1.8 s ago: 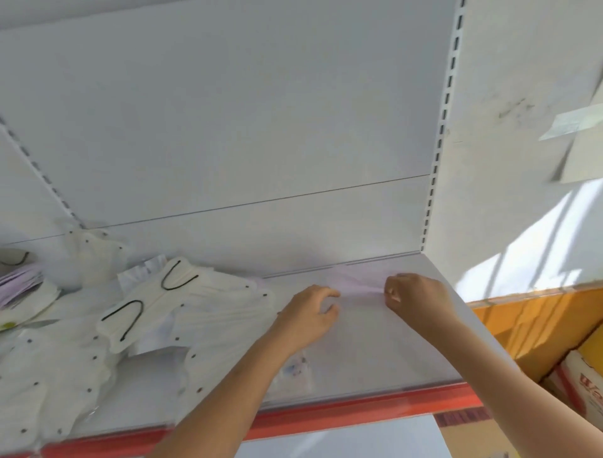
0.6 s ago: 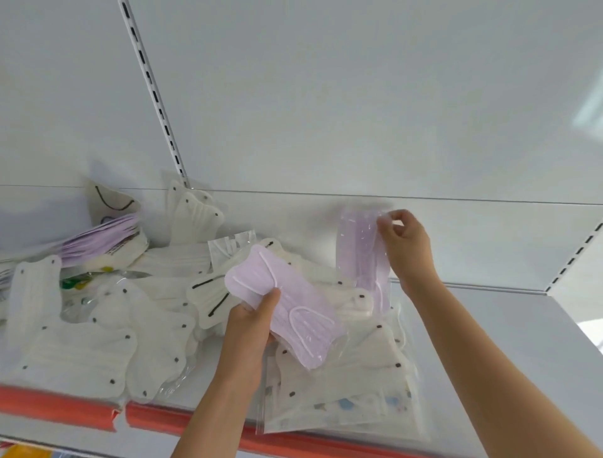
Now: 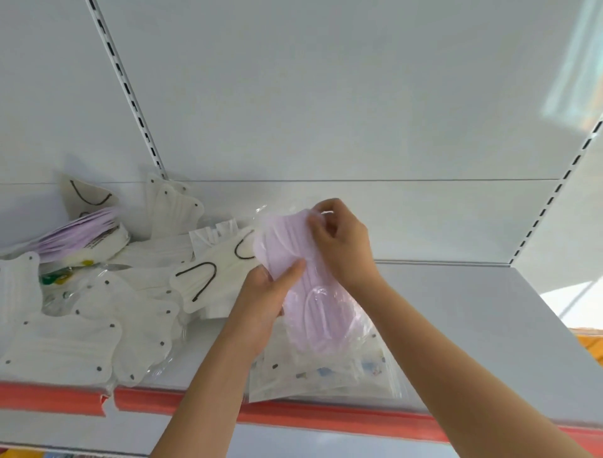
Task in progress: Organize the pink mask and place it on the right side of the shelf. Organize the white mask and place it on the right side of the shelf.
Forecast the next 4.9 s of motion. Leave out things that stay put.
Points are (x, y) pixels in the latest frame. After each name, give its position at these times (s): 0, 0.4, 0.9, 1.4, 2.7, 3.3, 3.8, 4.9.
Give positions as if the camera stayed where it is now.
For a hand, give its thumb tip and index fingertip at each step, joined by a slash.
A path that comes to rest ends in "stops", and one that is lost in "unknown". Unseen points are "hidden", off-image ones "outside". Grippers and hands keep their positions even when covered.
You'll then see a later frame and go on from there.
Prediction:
bunch of pink masks: (306, 280) (208, 311) (218, 332) (195, 364) (349, 325) (542, 322) (505, 279) (476, 285)
bunch of off-white masks with black loops: hidden hidden hidden hidden hidden (375, 299) (375, 299) (286, 282)
white mask with black loops: (316, 345) (312, 349) (388, 275) (392, 314) stops
left hand: (294, 259)/(299, 266) (198, 295)/(198, 290) (204, 313)/(200, 311) (177, 348)/(176, 344) (351, 306)/(340, 283) (508, 317)/(494, 301) (438, 313)/(435, 295) (273, 303)/(256, 297)
right hand: (316, 218)/(317, 218) (328, 356)/(321, 321) (394, 285)/(406, 274) (284, 294)/(286, 264) (363, 283)/(361, 265) (600, 307)/(592, 300) (539, 284)/(540, 283) (329, 300)/(333, 309)

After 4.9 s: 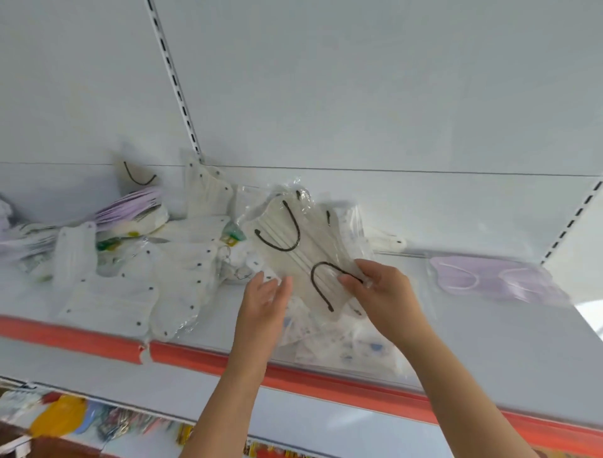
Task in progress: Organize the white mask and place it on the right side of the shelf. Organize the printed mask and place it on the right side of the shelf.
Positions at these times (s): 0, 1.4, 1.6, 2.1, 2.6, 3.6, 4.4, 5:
bunch of off-white masks with black loops: (301, 253) (300, 273) (331, 267) (387, 263) (568, 340) (408, 312) stops
bunch of blue-printed masks: (339, 345) (339, 345) (339, 345) (339, 345) (339, 345) (334, 340) (220, 223) (283, 246)
left hand: (290, 276)/(276, 271) (309, 268)/(310, 257) (338, 262)/(340, 257) (366, 295)/(365, 277) (472, 321)/(459, 294) (313, 339)/(298, 298) (222, 240)/(226, 229) (276, 270)/(260, 247)
right hand: (342, 277)/(345, 284) (373, 263)/(371, 267) (342, 258)/(348, 257) (395, 251)/(391, 234) outside (360, 339)/(376, 335) (422, 256)/(424, 252) (299, 259)/(309, 244)

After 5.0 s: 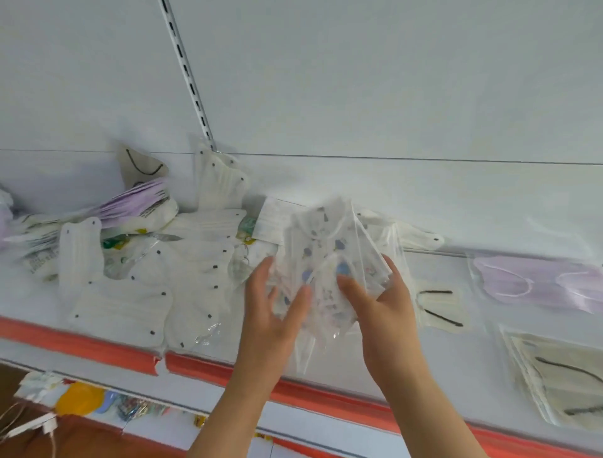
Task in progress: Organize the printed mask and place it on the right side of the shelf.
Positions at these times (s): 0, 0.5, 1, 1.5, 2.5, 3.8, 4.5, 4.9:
bunch of blue-printed masks: (325, 264) (191, 264) (180, 271) (164, 276) (165, 242) (236, 250) (241, 262) (257, 268)
left hand: (309, 284)/(286, 252) (192, 257)/(185, 247) (194, 251)/(189, 242) (203, 253)/(215, 244) (188, 233)/(179, 219) (272, 249)/(296, 244) (290, 278)/(284, 261) (285, 272)/(281, 252)
right hand: (336, 272)/(346, 251) (275, 354)/(282, 306) (328, 253)/(322, 272) (254, 307)/(221, 286) (265, 264)/(283, 234) (310, 257)/(320, 229) (298, 297)/(324, 255) (423, 298)/(432, 302)

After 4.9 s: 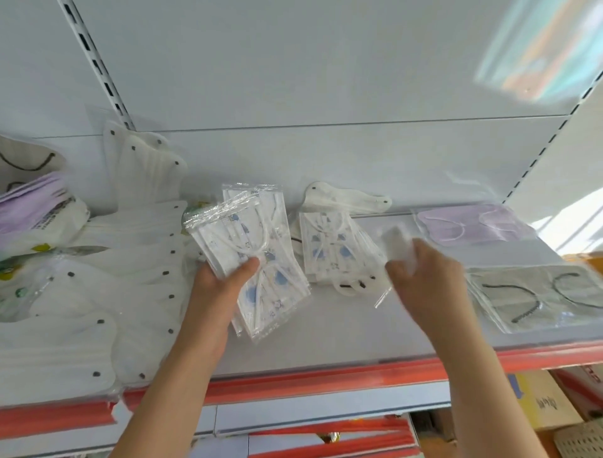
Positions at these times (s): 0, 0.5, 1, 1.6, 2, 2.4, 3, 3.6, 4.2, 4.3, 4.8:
bunch of blue-printed masks: (250, 260) (272, 256) (252, 272) (230, 269) (227, 269) (220, 282) (210, 279) (224, 278) (246, 280) (241, 284) (236, 281)
left hand: (256, 260)/(247, 239) (272, 254)/(278, 237) (266, 282)/(252, 250) (231, 258)/(224, 240) (227, 261)/(216, 240) (217, 270)/(206, 248) (209, 268)/(194, 249) (212, 259)/(206, 243) (249, 290)/(214, 244) (254, 290)/(221, 252) (235, 271)/(212, 246)
right hand: (399, 256)/(407, 258) (309, 271)/(309, 276) (280, 258)/(289, 214) (352, 229)/(354, 215) (298, 265)/(336, 228) (363, 237)/(371, 213) (295, 275)/(339, 226) (302, 259)/(302, 257) (255, 316)/(284, 234) (255, 325)/(264, 249) (342, 223)/(343, 213)

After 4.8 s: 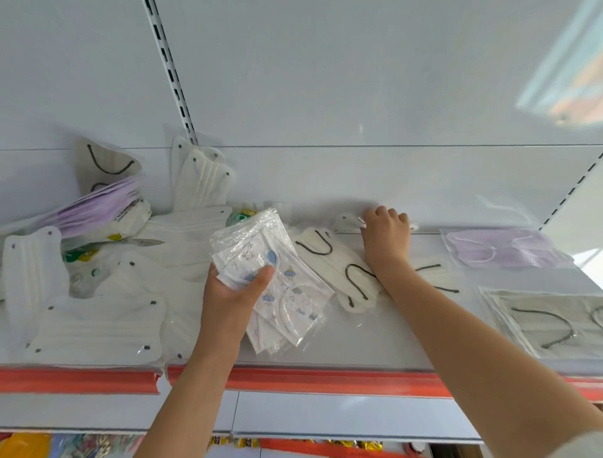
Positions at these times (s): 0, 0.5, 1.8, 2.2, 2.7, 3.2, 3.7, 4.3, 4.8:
bunch of blue-printed masks: (271, 279) (219, 249) (402, 234) (415, 242) (421, 248) (417, 253) (418, 245) (392, 233) (394, 236)
bunch of white masks with black loops: (337, 267) (314, 252) (225, 289) stops
left hand: (272, 269)/(252, 246) (210, 237)/(186, 215) (416, 229)/(414, 219) (419, 235)/(407, 210) (402, 231)/(380, 223) (408, 227)/(412, 233) (415, 240)/(412, 241) (379, 227)/(371, 220) (317, 262)/(322, 235)
right hand: (370, 237)/(371, 228) (302, 272)/(308, 254) (406, 257)/(423, 245) (407, 263)/(426, 237) (429, 250)/(447, 234) (424, 244)/(433, 228) (422, 232)/(416, 239) (425, 234)/(424, 240) (363, 257)/(369, 234)

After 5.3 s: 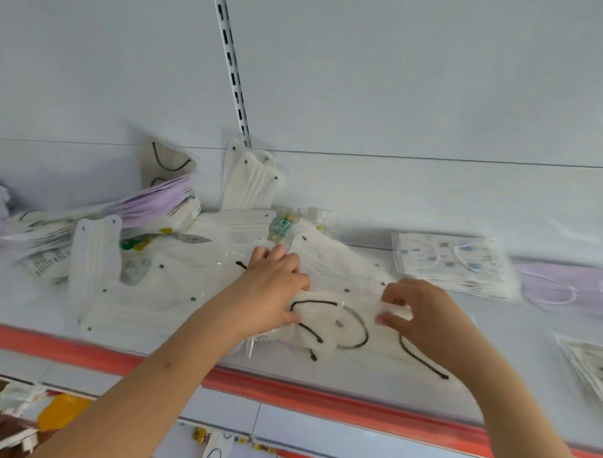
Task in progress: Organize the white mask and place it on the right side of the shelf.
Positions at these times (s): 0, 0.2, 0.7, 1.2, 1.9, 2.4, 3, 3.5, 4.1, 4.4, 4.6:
white mask with black loops: (391, 335) (419, 293) (410, 255) (239, 268) (38, 289) hidden hidden hidden hidden hidden hidden
bunch of white masks with black loops: (297, 316) (298, 315) (299, 281) (283, 259) (105, 287) (168, 272) (180, 290) (210, 284) (230, 288) (230, 294) (218, 290)
beige mask with black loops: hidden hidden hidden hidden (337, 305) (337, 305) (327, 321) (355, 236) (270, 294) (276, 298) (316, 295)
left hand: (308, 312)/(312, 280) (301, 317)/(314, 274) (296, 272)/(288, 253) (264, 226)/(275, 232) (74, 279)/(78, 261) (106, 256)/(172, 252) (163, 279)/(173, 267) (202, 266)/(210, 258) (245, 287)/(246, 271) (243, 280)/(240, 268) (212, 274)/(215, 268)
right hand: (372, 316)/(381, 311) (428, 276)/(438, 279) (431, 239)/(439, 238) (289, 228)/(305, 239) (237, 283)/(246, 279) (156, 336)/(163, 307) (298, 323)/(302, 300) (330, 263)/(332, 259) (313, 287)/(309, 270) (294, 301)/(305, 306) (342, 295)/(338, 299)

